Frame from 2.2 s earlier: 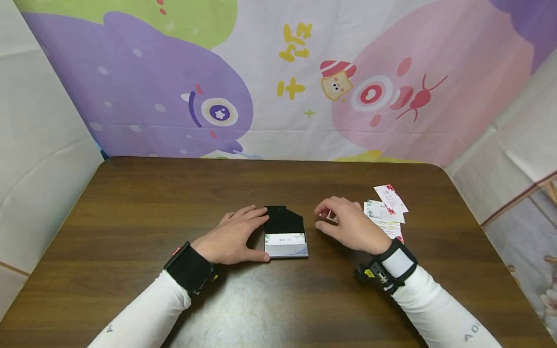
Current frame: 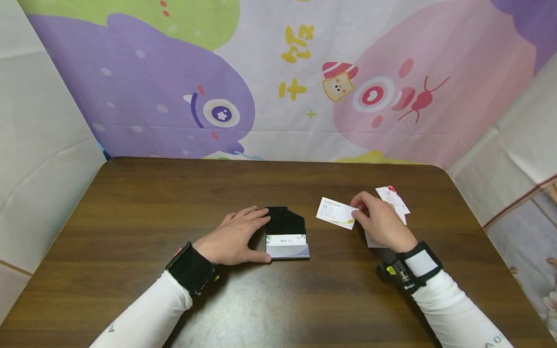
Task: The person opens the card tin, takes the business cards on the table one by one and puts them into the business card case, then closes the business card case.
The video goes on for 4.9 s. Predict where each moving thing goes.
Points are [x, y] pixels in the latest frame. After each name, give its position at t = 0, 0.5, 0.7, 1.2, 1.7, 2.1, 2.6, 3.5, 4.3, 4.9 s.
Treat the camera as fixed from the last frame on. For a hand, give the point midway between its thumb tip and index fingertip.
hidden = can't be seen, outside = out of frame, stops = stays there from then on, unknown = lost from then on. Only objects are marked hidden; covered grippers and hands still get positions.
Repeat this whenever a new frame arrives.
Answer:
white business card with yellow swoosh: [337, 213] [330, 208] [324, 206] [311, 205] [298, 208] [290, 217] [286, 226] [287, 237] stops
right hand: [346, 208] [340, 202] [336, 200] [323, 199] [310, 201] [300, 207] [296, 214] [298, 226] [296, 233] [296, 233]

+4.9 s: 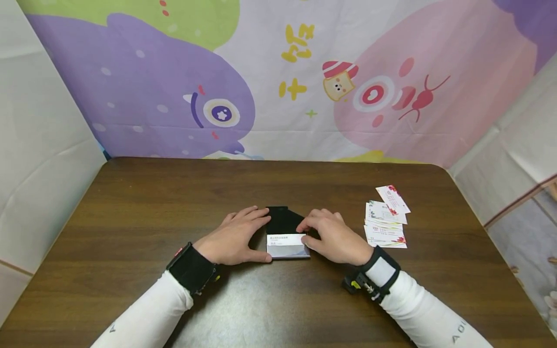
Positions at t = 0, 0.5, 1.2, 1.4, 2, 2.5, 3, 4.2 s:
business card with red flowers: [393, 199] [393, 199] [393, 199] [393, 199] [393, 199] [393, 197] [392, 194] [350, 188]
right hand: [296, 232] [312, 218] [359, 196] [372, 193] [390, 205] [392, 204] [397, 195] [360, 186]

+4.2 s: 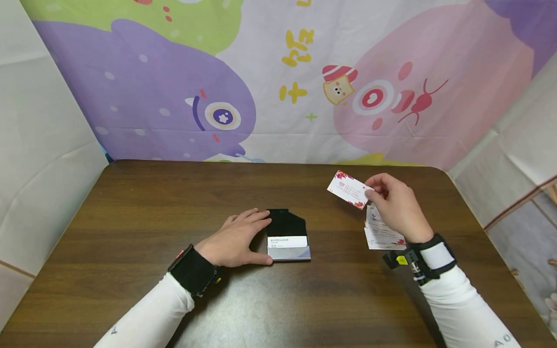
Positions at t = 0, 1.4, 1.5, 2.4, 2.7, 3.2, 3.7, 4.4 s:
business card with red flowers: [350, 189] [298, 214] [296, 215] [288, 226] [288, 232] [286, 237] [287, 241] [287, 242]
right hand: [360, 188] [308, 204] [305, 206] [297, 215] [297, 220] [295, 227] [295, 232] [296, 232]

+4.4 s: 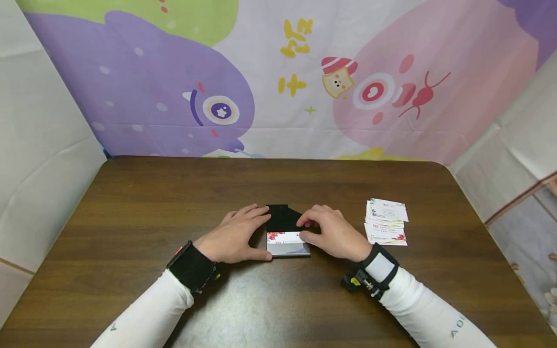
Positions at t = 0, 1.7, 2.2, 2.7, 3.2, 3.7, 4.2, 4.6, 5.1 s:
business card with green leaves: [388, 210] [388, 210] [388, 209] [392, 208] [386, 205] [373, 198] [353, 194] [338, 194] [321, 197]
right hand: [296, 228] [385, 206] [389, 210] [393, 208] [394, 199] [382, 193] [364, 188] [350, 187] [334, 189]

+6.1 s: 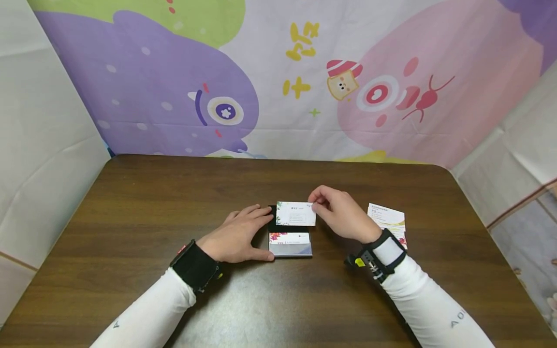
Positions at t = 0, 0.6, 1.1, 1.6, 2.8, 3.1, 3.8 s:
business card with green leaves: [296, 214] [290, 223] [289, 233] [289, 237] stops
right hand: [306, 203] [300, 211] [300, 221] [300, 227] [322, 217] [344, 210] [383, 211]

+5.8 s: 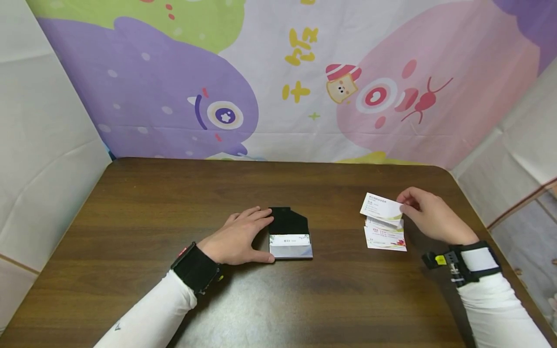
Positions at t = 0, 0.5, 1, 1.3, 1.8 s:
white business card with yellow swoosh: [382, 210] [369, 205] [349, 204] [338, 201] hidden
right hand: [390, 204] [378, 199] [359, 196] [349, 194] unknown

